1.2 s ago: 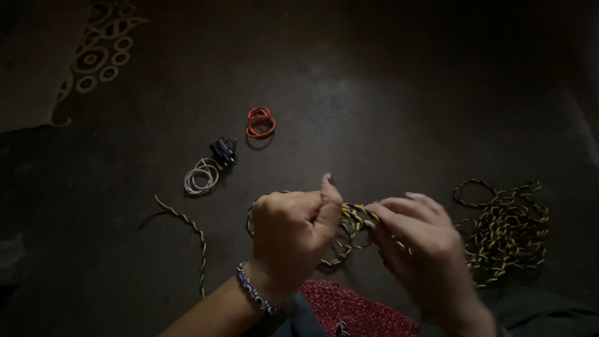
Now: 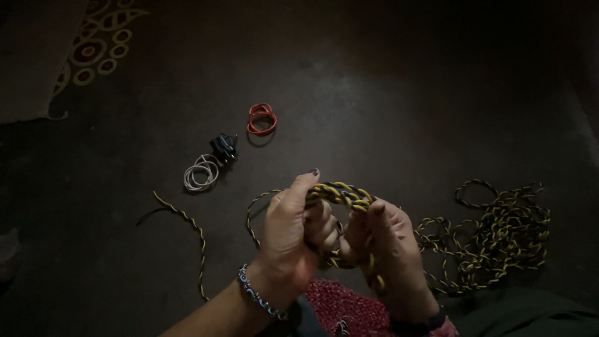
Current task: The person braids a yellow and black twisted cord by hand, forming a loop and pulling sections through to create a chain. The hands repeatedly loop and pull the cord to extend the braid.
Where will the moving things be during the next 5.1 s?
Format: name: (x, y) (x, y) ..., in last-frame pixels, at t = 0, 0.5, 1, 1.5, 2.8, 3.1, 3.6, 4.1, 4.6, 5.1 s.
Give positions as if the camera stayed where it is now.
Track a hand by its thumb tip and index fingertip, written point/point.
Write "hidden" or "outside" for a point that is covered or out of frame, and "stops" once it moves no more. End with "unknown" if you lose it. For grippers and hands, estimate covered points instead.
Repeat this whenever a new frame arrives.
yellow and black twisted cord: (342, 197) (339, 243) (355, 218) (285, 172) (318, 198) (321, 206) (333, 223) (335, 215) (339, 204) (344, 228)
left hand: (310, 172)/(299, 214) (345, 170)/(337, 248) (333, 168)/(317, 223) (245, 125)/(244, 186) (309, 164)/(299, 207) (310, 168)/(299, 214) (319, 184)/(300, 239) (301, 168)/(297, 228) (297, 159)/(329, 200) (348, 196)/(336, 238)
right hand: (380, 200)/(360, 224) (358, 243)/(363, 256) (373, 226)/(364, 188) (404, 248)/(391, 248) (350, 203)/(344, 190) (333, 223)/(337, 212) (365, 202)/(337, 194) (334, 239)/(336, 241) (391, 194)/(377, 236) (356, 196)/(352, 224)

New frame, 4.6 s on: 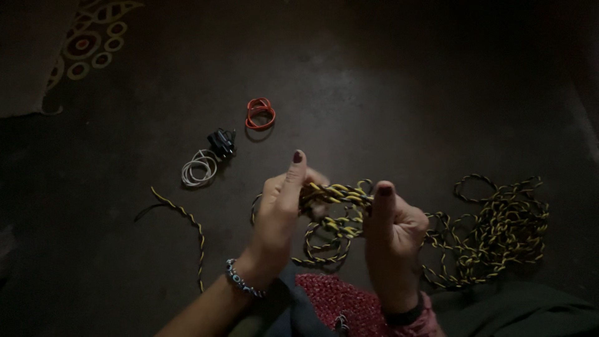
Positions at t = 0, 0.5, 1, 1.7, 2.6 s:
yellow and black twisted cord: (337, 201) (342, 225) (334, 206) (337, 209) (332, 214)
left hand: (295, 156)/(327, 197) (345, 193)/(335, 235) (302, 170)/(288, 211) (309, 169)/(324, 169) (327, 178)/(302, 211)
right hand: (389, 190)/(376, 232) (353, 192)/(350, 221) (391, 189)/(338, 220) (371, 191)/(362, 237) (348, 202)/(339, 198)

